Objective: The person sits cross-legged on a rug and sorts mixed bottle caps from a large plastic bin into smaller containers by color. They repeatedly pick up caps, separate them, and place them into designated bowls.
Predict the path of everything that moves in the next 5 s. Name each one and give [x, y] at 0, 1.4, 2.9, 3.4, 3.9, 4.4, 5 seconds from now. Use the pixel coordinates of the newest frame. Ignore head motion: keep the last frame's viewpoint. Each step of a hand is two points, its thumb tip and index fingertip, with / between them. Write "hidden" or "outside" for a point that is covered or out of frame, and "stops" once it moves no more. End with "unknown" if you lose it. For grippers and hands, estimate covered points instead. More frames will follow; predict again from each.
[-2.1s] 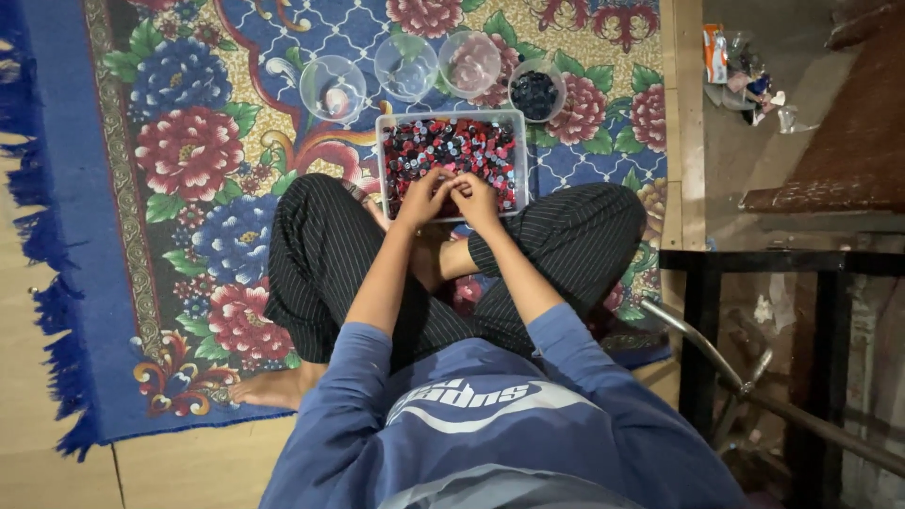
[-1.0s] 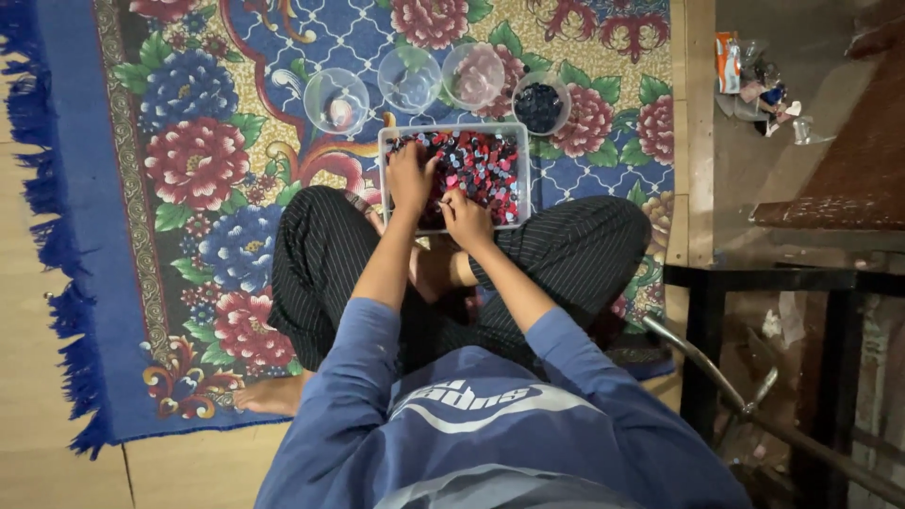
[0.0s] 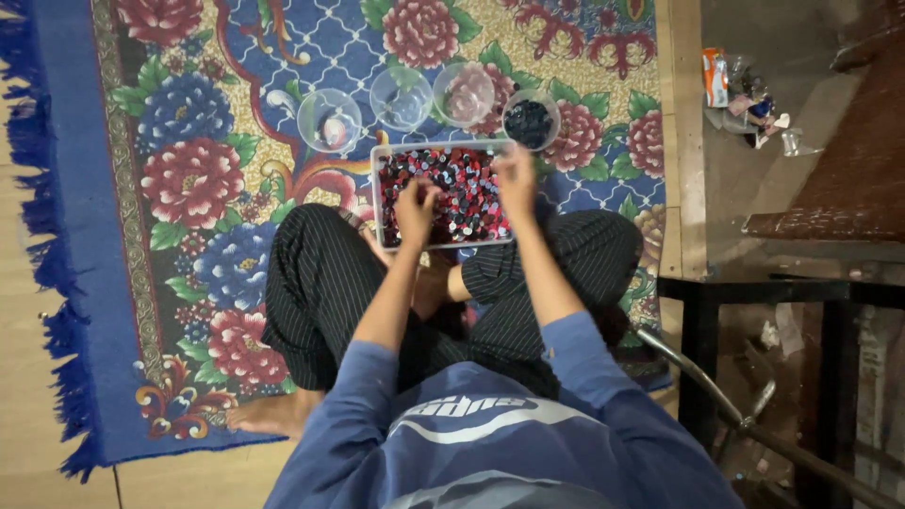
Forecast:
left hand: [442, 192]/[435, 186] [448, 190]/[446, 173] [455, 197]/[454, 191] [466, 194]/[462, 188] [469, 202]/[462, 196] [467, 202]/[465, 195] [455, 203]/[456, 198]
right hand: [498, 159]/[509, 144] [467, 206]/[470, 202] [527, 150]/[533, 139] [500, 176]/[498, 169] [467, 200]/[463, 194] stops

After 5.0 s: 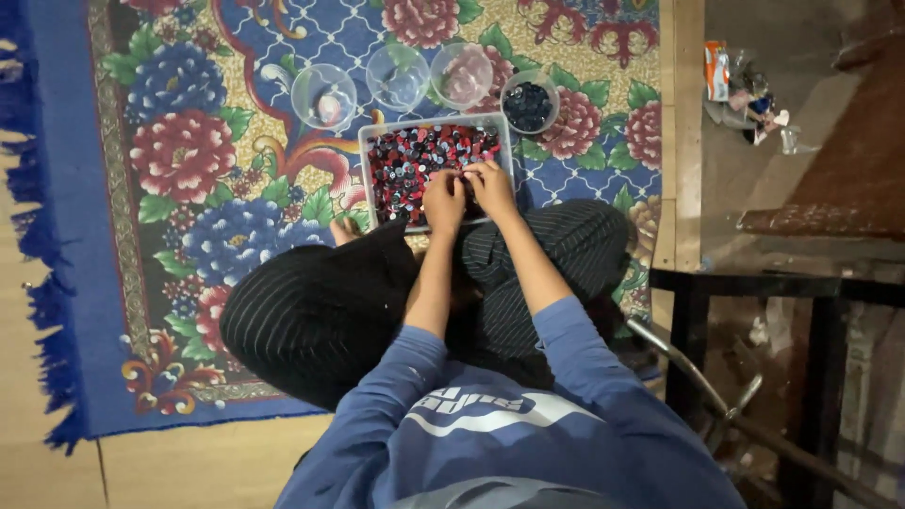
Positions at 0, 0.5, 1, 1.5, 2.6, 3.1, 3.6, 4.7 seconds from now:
left hand: [457, 179]/[458, 174] [457, 184]/[460, 177] [425, 192]/[429, 180] [339, 179]/[343, 178] [435, 155]/[434, 147] [427, 182]/[429, 172] [434, 189]/[437, 181] [424, 176]/[426, 174]
right hand: [467, 171]/[464, 168] [466, 170]/[468, 167] [463, 169]/[465, 167] [469, 170]/[471, 168] [471, 163]/[472, 161] [484, 148]/[485, 147] [524, 119]/[534, 111] [456, 140]/[459, 122]

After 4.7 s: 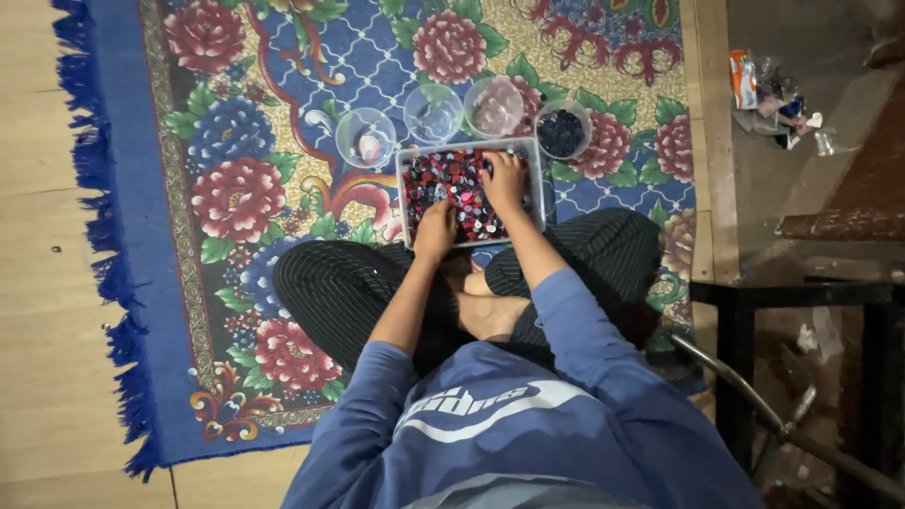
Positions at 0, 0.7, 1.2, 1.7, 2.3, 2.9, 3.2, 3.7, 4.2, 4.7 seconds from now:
left hand: [453, 210]/[454, 207] [458, 207]/[456, 202] [459, 202]/[459, 197] [465, 212]/[464, 203] [459, 202]/[457, 202] [463, 206]/[459, 202] [461, 204]/[458, 203] [467, 210]/[463, 204] [458, 202]/[460, 200] [465, 195]/[469, 184]
right hand: [482, 171]/[484, 155] [476, 190]/[481, 179] [478, 194]/[473, 181] [467, 203]/[461, 195] [479, 194]/[473, 188] [532, 169]/[532, 164] [564, 147]/[565, 136] [462, 211]/[462, 204] [467, 211]/[465, 200] [476, 204]/[477, 197]

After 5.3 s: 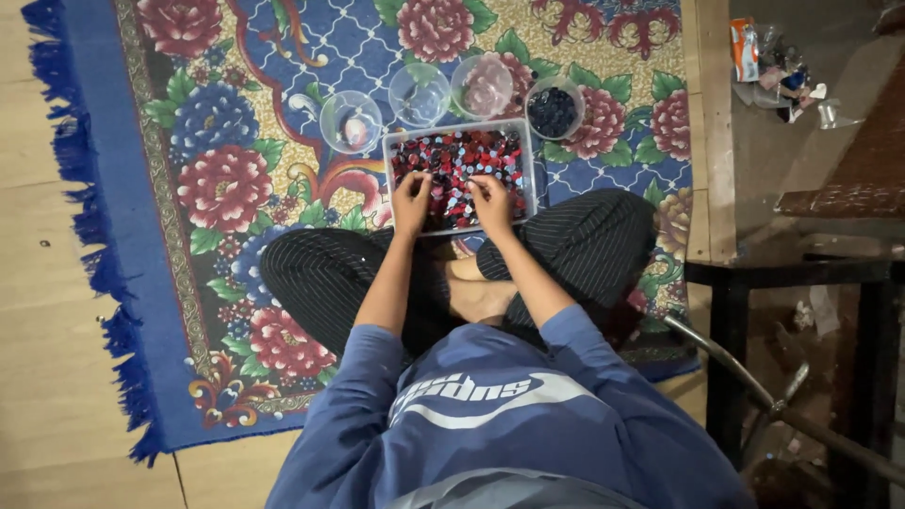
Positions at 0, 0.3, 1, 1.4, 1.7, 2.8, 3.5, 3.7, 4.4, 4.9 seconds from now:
left hand: [430, 175]/[430, 175] [434, 182]/[432, 181] [438, 182]/[437, 174] [439, 184]/[439, 175] [439, 186]/[436, 177] [446, 190]/[447, 182] [449, 148]/[439, 142] [447, 151]/[442, 149] [454, 193]/[449, 189] [453, 194]/[448, 190]
right hand: [470, 182]/[471, 176] [476, 182]/[476, 176] [541, 125]/[546, 118] [552, 139]/[554, 135] [550, 117]/[569, 105] [451, 189]/[450, 184] [460, 177]/[462, 173] [462, 176]/[463, 172] [481, 166]/[483, 164] [536, 134]/[549, 120]

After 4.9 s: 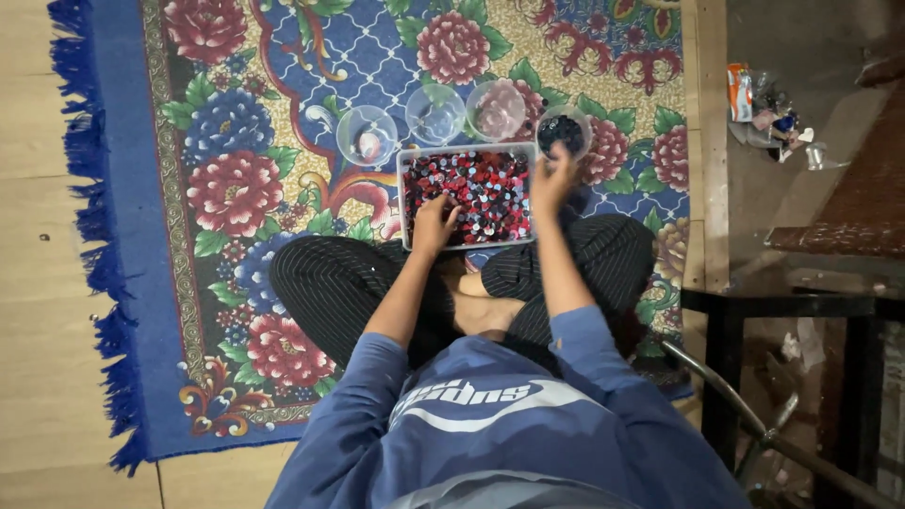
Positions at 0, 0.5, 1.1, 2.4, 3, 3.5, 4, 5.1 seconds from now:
right hand: [542, 156]/[556, 143] [458, 210]/[457, 200] [461, 206]/[457, 200] [465, 205]/[463, 198] [560, 143]/[566, 137] [472, 195]/[470, 187] [453, 210]/[456, 195] [480, 199]/[480, 200]

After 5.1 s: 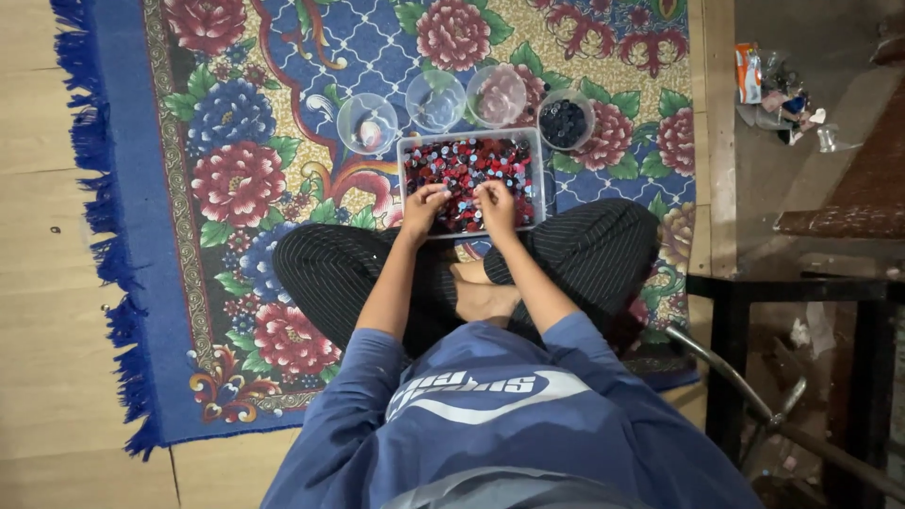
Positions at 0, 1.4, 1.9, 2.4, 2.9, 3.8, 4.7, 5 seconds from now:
right hand: [481, 187]/[480, 187] [474, 189]/[474, 178] [518, 155]/[519, 148] [506, 165]/[507, 156] [456, 194]/[453, 186] [473, 186]/[474, 180] [462, 190]/[462, 184] [472, 187]/[467, 179]

